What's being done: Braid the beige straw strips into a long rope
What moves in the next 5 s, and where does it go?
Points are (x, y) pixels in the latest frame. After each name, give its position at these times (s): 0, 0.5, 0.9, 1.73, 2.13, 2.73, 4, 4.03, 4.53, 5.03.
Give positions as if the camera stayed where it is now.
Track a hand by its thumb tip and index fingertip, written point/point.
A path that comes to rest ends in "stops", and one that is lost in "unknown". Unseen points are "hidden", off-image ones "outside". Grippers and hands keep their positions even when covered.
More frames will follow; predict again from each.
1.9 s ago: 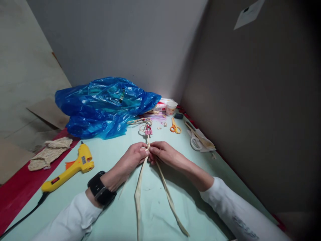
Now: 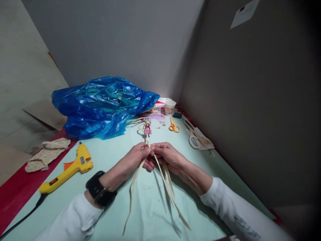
beige straw braid with loose strips: (150, 151) (149, 151) (148, 153) (147, 157) (146, 157) (147, 153) (150, 150) (149, 150) (150, 153) (151, 154)
left hand: (153, 149)/(152, 152) (152, 153)/(150, 159) (150, 151)/(153, 156) (150, 155)/(153, 158) (151, 155)/(153, 156) (152, 154)/(149, 150) (149, 150)/(148, 159) (149, 149)/(147, 155) (149, 157)/(151, 154) (149, 153)/(145, 162)
right hand: (149, 148)/(153, 155) (156, 158)/(151, 160) (153, 170)/(149, 166) unknown

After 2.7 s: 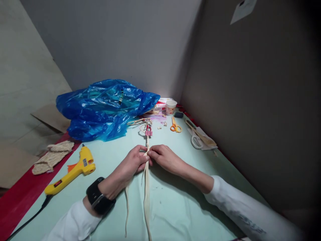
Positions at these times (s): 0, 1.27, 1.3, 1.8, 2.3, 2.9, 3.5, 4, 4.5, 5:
left hand: (153, 155)/(149, 151) (150, 151)/(148, 160) (149, 150)/(148, 156) (150, 159)/(152, 155) (150, 154)/(146, 164) (154, 154)/(151, 163) (151, 155)/(148, 163) (150, 158)/(149, 166) (148, 159)/(145, 170) (158, 171)/(156, 180)
right hand: (150, 152)/(152, 164) (150, 154)/(149, 161) (150, 154)/(149, 160) (154, 158)/(151, 161) (152, 158)/(152, 160) (161, 156)/(158, 162) (153, 176)/(149, 176) (149, 155)/(153, 164) (150, 155)/(153, 167) (148, 155)/(144, 158)

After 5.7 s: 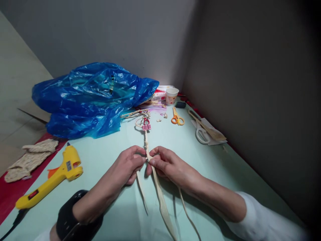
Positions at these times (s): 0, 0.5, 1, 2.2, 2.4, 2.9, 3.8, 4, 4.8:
left hand: (149, 158)/(149, 157) (153, 154)/(149, 162) (151, 156)/(144, 168) (149, 159)/(147, 168) (148, 159)/(146, 170) (147, 167)/(148, 178) (150, 155)/(150, 158) (150, 156)/(147, 154) (151, 162)/(147, 168)
right hand: (149, 159)/(148, 159) (155, 163)/(157, 165) (165, 163)/(164, 169) (149, 155)/(148, 162) (148, 156)/(152, 171) (149, 158)/(152, 173) (147, 157)/(149, 170) (148, 159)/(152, 172) (154, 175)/(154, 180)

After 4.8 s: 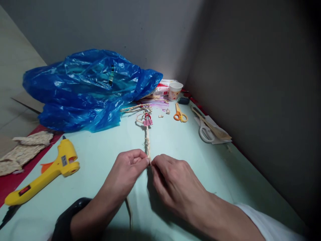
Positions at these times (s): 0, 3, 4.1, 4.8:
left hand: (152, 159)/(148, 166) (147, 164)/(148, 169) (153, 156)/(152, 160) (152, 161)/(146, 167)
right hand: (156, 173)/(155, 179) (148, 156)/(149, 170) (146, 158)/(141, 168) (155, 165)/(151, 172)

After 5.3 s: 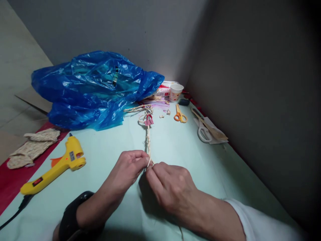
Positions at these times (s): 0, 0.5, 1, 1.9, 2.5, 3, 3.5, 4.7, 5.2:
left hand: (151, 160)/(149, 168) (152, 163)/(153, 168) (150, 159)/(148, 172) (148, 154)/(145, 158) (153, 159)/(150, 164) (150, 164)/(147, 172) (152, 165)/(148, 174) (153, 171)/(149, 188) (147, 156)/(144, 167)
right hand: (154, 177)/(150, 180) (153, 153)/(149, 158) (151, 157)/(158, 171) (152, 159)/(149, 173) (152, 163)/(151, 159) (152, 178)/(152, 180) (151, 185)/(151, 184) (150, 162)/(152, 177) (149, 163)/(146, 177)

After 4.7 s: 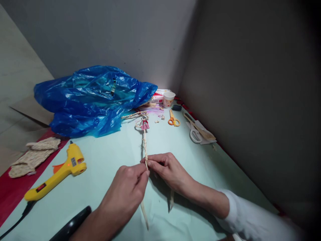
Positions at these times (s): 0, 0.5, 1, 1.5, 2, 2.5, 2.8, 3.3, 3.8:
left hand: (150, 170)/(146, 186) (144, 157)/(141, 167) (151, 162)/(149, 165) (150, 163)/(151, 174) (149, 163)/(152, 170) (150, 165)/(149, 162) (149, 165)/(145, 160) (143, 171)/(143, 182) (143, 167)/(143, 173)
right hand: (146, 162)/(149, 175) (146, 162)/(144, 175) (145, 165)/(147, 177) (155, 177)/(151, 178) (149, 179)/(147, 178) (146, 164)/(147, 174) (147, 164)/(149, 181) (147, 163)/(149, 178) (148, 161)/(149, 176)

